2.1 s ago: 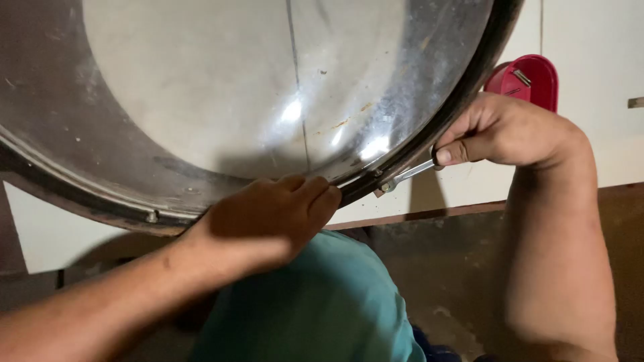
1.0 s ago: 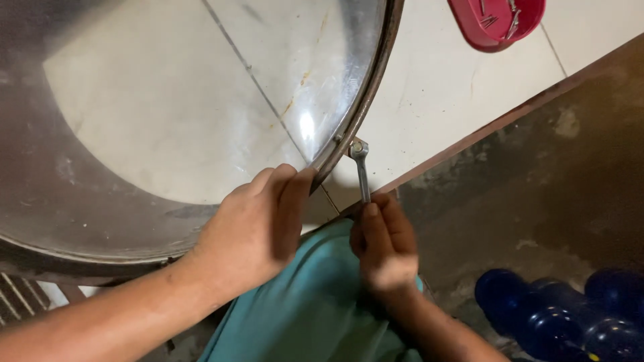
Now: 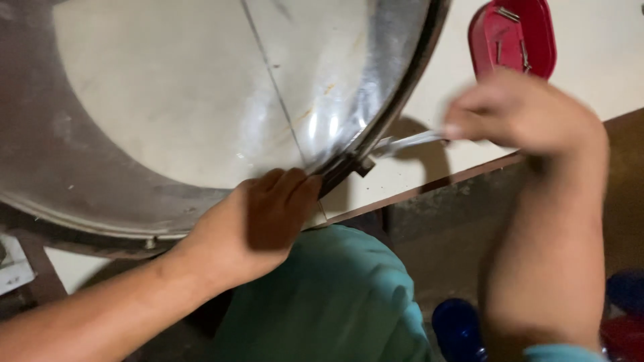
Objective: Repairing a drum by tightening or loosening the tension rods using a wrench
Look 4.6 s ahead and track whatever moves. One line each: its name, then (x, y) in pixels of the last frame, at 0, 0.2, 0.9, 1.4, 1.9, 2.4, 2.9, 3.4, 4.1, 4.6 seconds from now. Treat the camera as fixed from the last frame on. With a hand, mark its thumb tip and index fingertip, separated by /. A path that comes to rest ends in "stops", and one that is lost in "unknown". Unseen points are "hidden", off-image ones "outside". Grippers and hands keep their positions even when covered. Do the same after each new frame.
small silver wrench: (428, 137) (434, 178) (389, 206) (367, 206) (437, 147) (453, 173) (391, 204) (384, 199) (449, 134) (414, 147)
left hand: (290, 211)/(313, 195) (296, 206)/(314, 186) (297, 208)/(305, 203) (293, 210)/(303, 209) (301, 200)/(307, 200) (273, 206)/(294, 209) (278, 203)/(288, 216) (289, 195)/(292, 211) (287, 201)/(296, 206) (303, 204)/(326, 183)
right hand: (445, 131)/(458, 145) (444, 190)/(442, 202) (396, 213)/(387, 236) (368, 215)/(360, 229) (451, 149)/(451, 149) (464, 186)/(467, 188) (398, 216)/(391, 232) (383, 214)/(380, 224) (466, 133)/(459, 140) (411, 158)/(412, 159)

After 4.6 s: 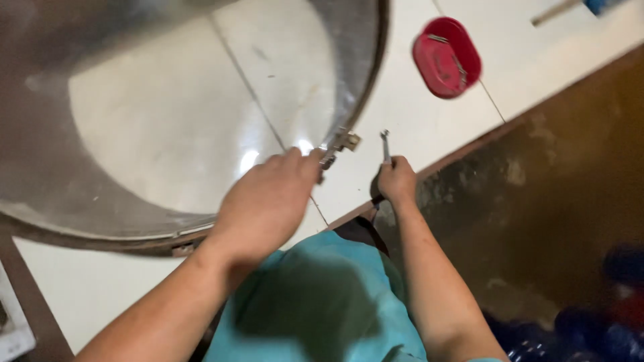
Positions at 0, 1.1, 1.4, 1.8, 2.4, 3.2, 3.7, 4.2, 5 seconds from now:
small silver wrench: (386, 153) (369, 151) (367, 154) (383, 149) (375, 164) (355, 195) (362, 187) (348, 180) (358, 122)
left hand: (300, 185)/(317, 167) (294, 202)/(283, 182) (290, 199)/(281, 185) (272, 200)/(274, 186) (355, 205)/(348, 216) (367, 214)/(371, 199) (371, 202)/(367, 195) (349, 185)/(345, 179) (369, 114)/(368, 111)
right hand: (387, 162)/(387, 164) (346, 143)/(354, 143) (350, 148)/(353, 138) (388, 151)/(398, 149) (385, 164)/(386, 161) (386, 94)/(387, 90) (303, 119)/(260, 98) (295, 118)/(261, 104) (293, 121)/(264, 113)

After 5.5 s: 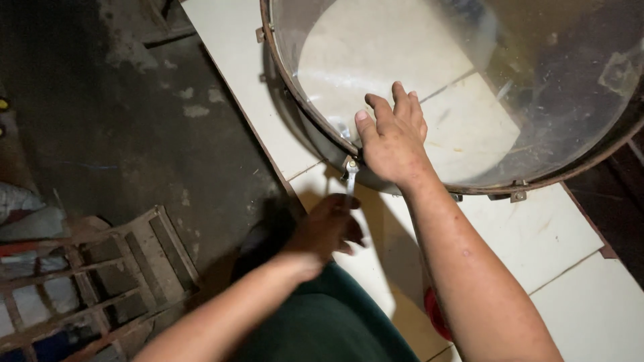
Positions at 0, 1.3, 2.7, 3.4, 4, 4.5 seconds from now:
small silver wrench: (350, 191) (318, 172) (379, 216) (318, 168) (324, 165) (357, 208)
left hand: (352, 210)/(358, 205) (314, 177)/(320, 171) (390, 202)/(393, 212) (317, 195)/(331, 171) (320, 167)/(335, 166) (367, 223)/(359, 217)

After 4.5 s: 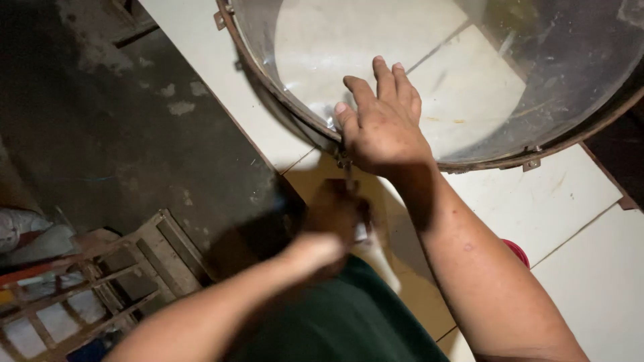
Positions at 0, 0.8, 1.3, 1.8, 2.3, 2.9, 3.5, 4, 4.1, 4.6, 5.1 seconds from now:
small silver wrench: (352, 196) (309, 163) (319, 167) (348, 190) (359, 176) (347, 190) (306, 154) (308, 148) (309, 147) (314, 156) (352, 173)
left hand: (365, 210)/(355, 206) (308, 169)/(319, 161) (302, 199)/(324, 168) (357, 191)/(349, 193) (375, 188)/(372, 193) (340, 210)/(355, 190) (306, 158)/(320, 147) (311, 152)/(328, 145) (313, 151)/(329, 146) (317, 160)/(324, 157) (365, 177)/(356, 181)

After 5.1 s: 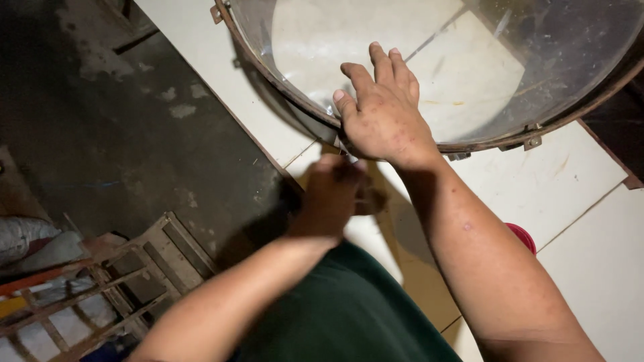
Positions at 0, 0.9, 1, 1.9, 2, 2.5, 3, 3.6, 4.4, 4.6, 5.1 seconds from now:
small silver wrench: (354, 163) (306, 172) (310, 168) (307, 146) (307, 150) (379, 168) (313, 169) (308, 151) (356, 172) (375, 165) (370, 199)
left hand: (367, 165)/(359, 171) (308, 185)/(323, 185) (279, 194)/(316, 168) (293, 151)/(306, 156) (296, 154)/(304, 167) (393, 181)/(396, 173) (305, 182)/(314, 180) (300, 158)/(312, 159) (375, 181)/(368, 187) (390, 165)/(386, 174) (383, 209)/(387, 215)
right hand: (341, 91)/(345, 67) (342, 88)/(345, 65) (342, 90)/(345, 66) (341, 89)/(344, 66) (339, 91)/(343, 67) (336, 89)/(343, 65) (341, 91)/(344, 68) (340, 89)/(344, 66) (339, 92)/(344, 69) (342, 94)/(345, 69) (391, 227)/(386, 204)

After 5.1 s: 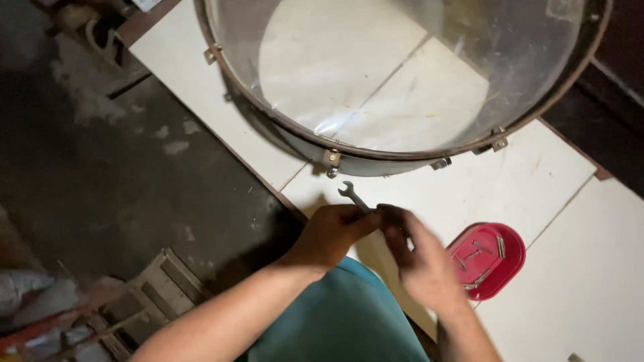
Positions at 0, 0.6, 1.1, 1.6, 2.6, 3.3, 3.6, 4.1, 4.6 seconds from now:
small silver wrench: (364, 208) (326, 198) (312, 187) (304, 176) (325, 214) (307, 184) (306, 184) (304, 170) (323, 203)
left hand: (377, 216)/(381, 222) (298, 168)/(324, 136) (295, 116)/(333, 114) (292, 119)/(334, 122) (282, 110)/(332, 120) (287, 108)/(331, 119) (291, 118)/(332, 119) (290, 122)/(334, 121) (290, 127)/(336, 128)
right hand: (386, 231)/(379, 212) (322, 219)/(316, 221) (299, 199)/(287, 201) (290, 185)/(278, 183) (317, 225)/(307, 233) (296, 197)/(281, 195) (291, 198)/(278, 196) (289, 177)/(276, 173) (314, 217)/(314, 218)

